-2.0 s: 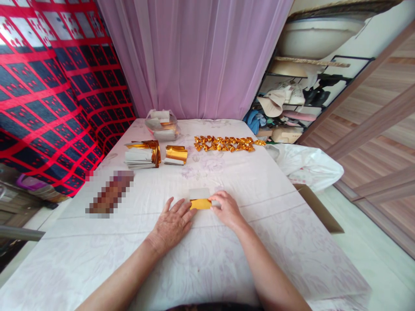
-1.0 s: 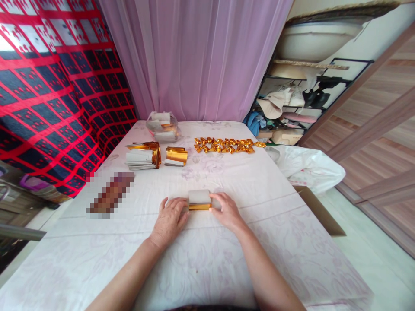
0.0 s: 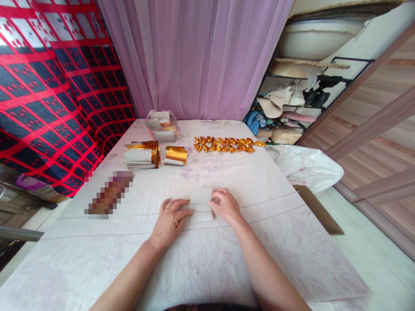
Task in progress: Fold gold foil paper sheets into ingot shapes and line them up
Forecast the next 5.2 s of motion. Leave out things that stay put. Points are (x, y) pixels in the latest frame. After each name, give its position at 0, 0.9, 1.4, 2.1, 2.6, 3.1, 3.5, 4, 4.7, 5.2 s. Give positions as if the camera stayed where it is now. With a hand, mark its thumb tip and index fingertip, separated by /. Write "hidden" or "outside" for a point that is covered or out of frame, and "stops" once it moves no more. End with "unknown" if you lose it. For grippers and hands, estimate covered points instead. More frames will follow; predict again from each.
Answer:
gold foil paper sheet: (201, 205) (200, 191) (201, 191) (201, 203) (201, 206) (201, 205) (203, 205) (202, 206) (202, 203) (201, 200)
left hand: (182, 215)/(192, 214) (203, 213)/(204, 202) (201, 206)/(201, 198) (193, 202)/(194, 200) (188, 206)/(190, 197) (198, 217)/(201, 210) (195, 215)/(201, 210) (193, 214)/(202, 211) (199, 221)/(202, 214) (198, 212)/(199, 207)
right hand: (210, 202)/(210, 200) (211, 198)/(209, 199) (205, 207)/(198, 200) (212, 201)/(212, 195) (211, 202)/(209, 195) (212, 201)/(209, 196) (223, 215)/(208, 208) (220, 216)/(208, 212) (212, 216)/(208, 213) (210, 206)/(209, 210)

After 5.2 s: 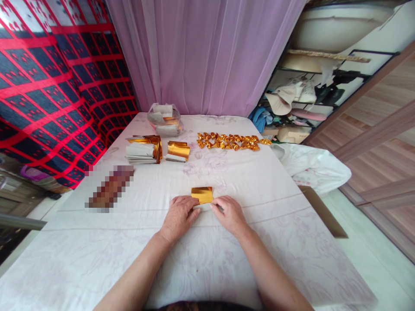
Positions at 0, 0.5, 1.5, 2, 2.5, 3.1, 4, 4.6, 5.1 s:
left hand: (199, 210)/(200, 204) (198, 213)/(203, 202) (209, 227)/(209, 210) (209, 226)/(209, 210) stops

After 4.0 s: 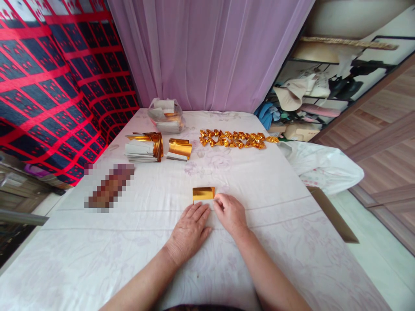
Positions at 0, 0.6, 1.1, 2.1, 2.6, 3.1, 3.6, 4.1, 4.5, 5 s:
gold foil paper sheet: (204, 195) (203, 195) (204, 195) (204, 196) (204, 196) (204, 197) (204, 200) (205, 205) stops
left hand: (210, 227)/(211, 210) (209, 226)/(211, 210) (208, 227)/(211, 210) (194, 224)/(199, 212) (193, 223)/(197, 214) (191, 222)/(195, 205) (191, 223)/(197, 214) (195, 226)/(196, 219) stops
right hand: (216, 201)/(215, 201) (215, 206)/(214, 206) (214, 206)/(214, 206) (207, 208)/(213, 205) (217, 207)/(214, 204) (217, 209)/(215, 201) (221, 203)/(217, 207) (215, 199)/(215, 191) stops

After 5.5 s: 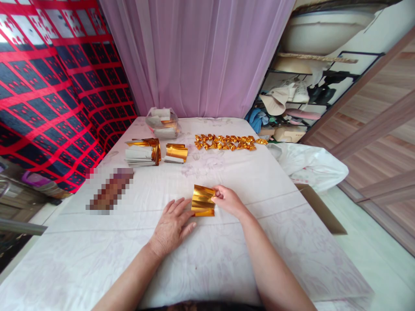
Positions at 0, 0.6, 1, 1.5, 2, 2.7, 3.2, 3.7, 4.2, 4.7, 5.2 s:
gold foil paper sheet: (204, 200) (201, 189) (195, 189) (200, 197) (201, 200) (202, 202) (204, 204) (204, 204) (204, 203) (203, 197) (202, 196)
left hand: (194, 222)/(195, 214) (203, 209)/(202, 195) (199, 204)/(197, 204) (193, 196)/(195, 202) (190, 207)/(195, 202) (201, 220)/(203, 209) (200, 220)/(202, 209) (200, 221)/(202, 209) (200, 214)/(202, 208) (199, 208)/(200, 204) (194, 205)/(197, 192)
right hand: (213, 199)/(209, 192) (207, 196)/(205, 189) (203, 197)/(198, 195) (208, 193)/(207, 193) (208, 197)/(208, 200) (213, 198)/(210, 195) (219, 205)/(209, 203) (217, 222)/(209, 210) (212, 218)/(208, 207) (212, 203)/(211, 203) (212, 199)/(212, 198)

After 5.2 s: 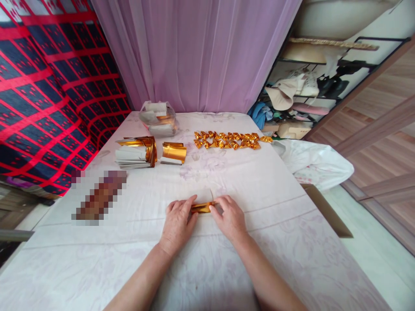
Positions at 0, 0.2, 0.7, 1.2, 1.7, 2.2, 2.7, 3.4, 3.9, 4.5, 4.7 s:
left hand: (194, 213)/(197, 197) (195, 213)/(197, 198) (191, 212)/(198, 200) (191, 213)/(198, 213) (195, 212)/(199, 211) (193, 213)/(197, 210) (192, 213)/(198, 209) (201, 209)/(196, 208) (193, 209)/(195, 207) stops
right hand: (213, 205)/(213, 203) (214, 206)/(212, 201) (213, 206)/(213, 206) (212, 207)/(211, 206) (205, 211)/(210, 206) (206, 210)/(211, 205) (215, 210)/(211, 205) (216, 209)/(210, 205) (216, 209)/(210, 204) (216, 208)/(210, 204) (213, 207)/(210, 204)

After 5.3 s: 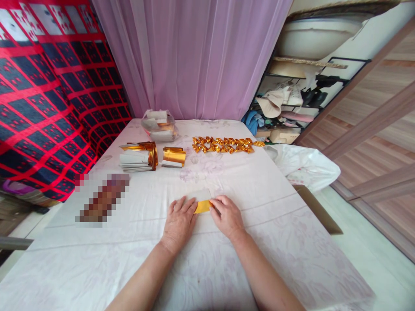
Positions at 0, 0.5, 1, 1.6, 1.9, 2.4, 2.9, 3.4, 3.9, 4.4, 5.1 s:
left hand: (195, 214)/(199, 204) (195, 215)/(200, 205) (195, 216)/(199, 213) (194, 215)/(190, 201) (189, 214)/(191, 203) (193, 215)/(191, 210) (193, 217)/(193, 209) (196, 218)/(195, 212) (193, 217)/(195, 215) (193, 217)/(195, 213) (191, 216)/(193, 206)
right hand: (213, 206)/(208, 201) (213, 207)/(208, 200) (213, 206)/(209, 200) (213, 206)/(210, 198) (214, 207)/(210, 198) (214, 207)/(208, 203) (214, 208)/(207, 203) (212, 209)/(208, 205) (214, 210)/(212, 206) (214, 206)/(212, 210) (213, 206)/(211, 206)

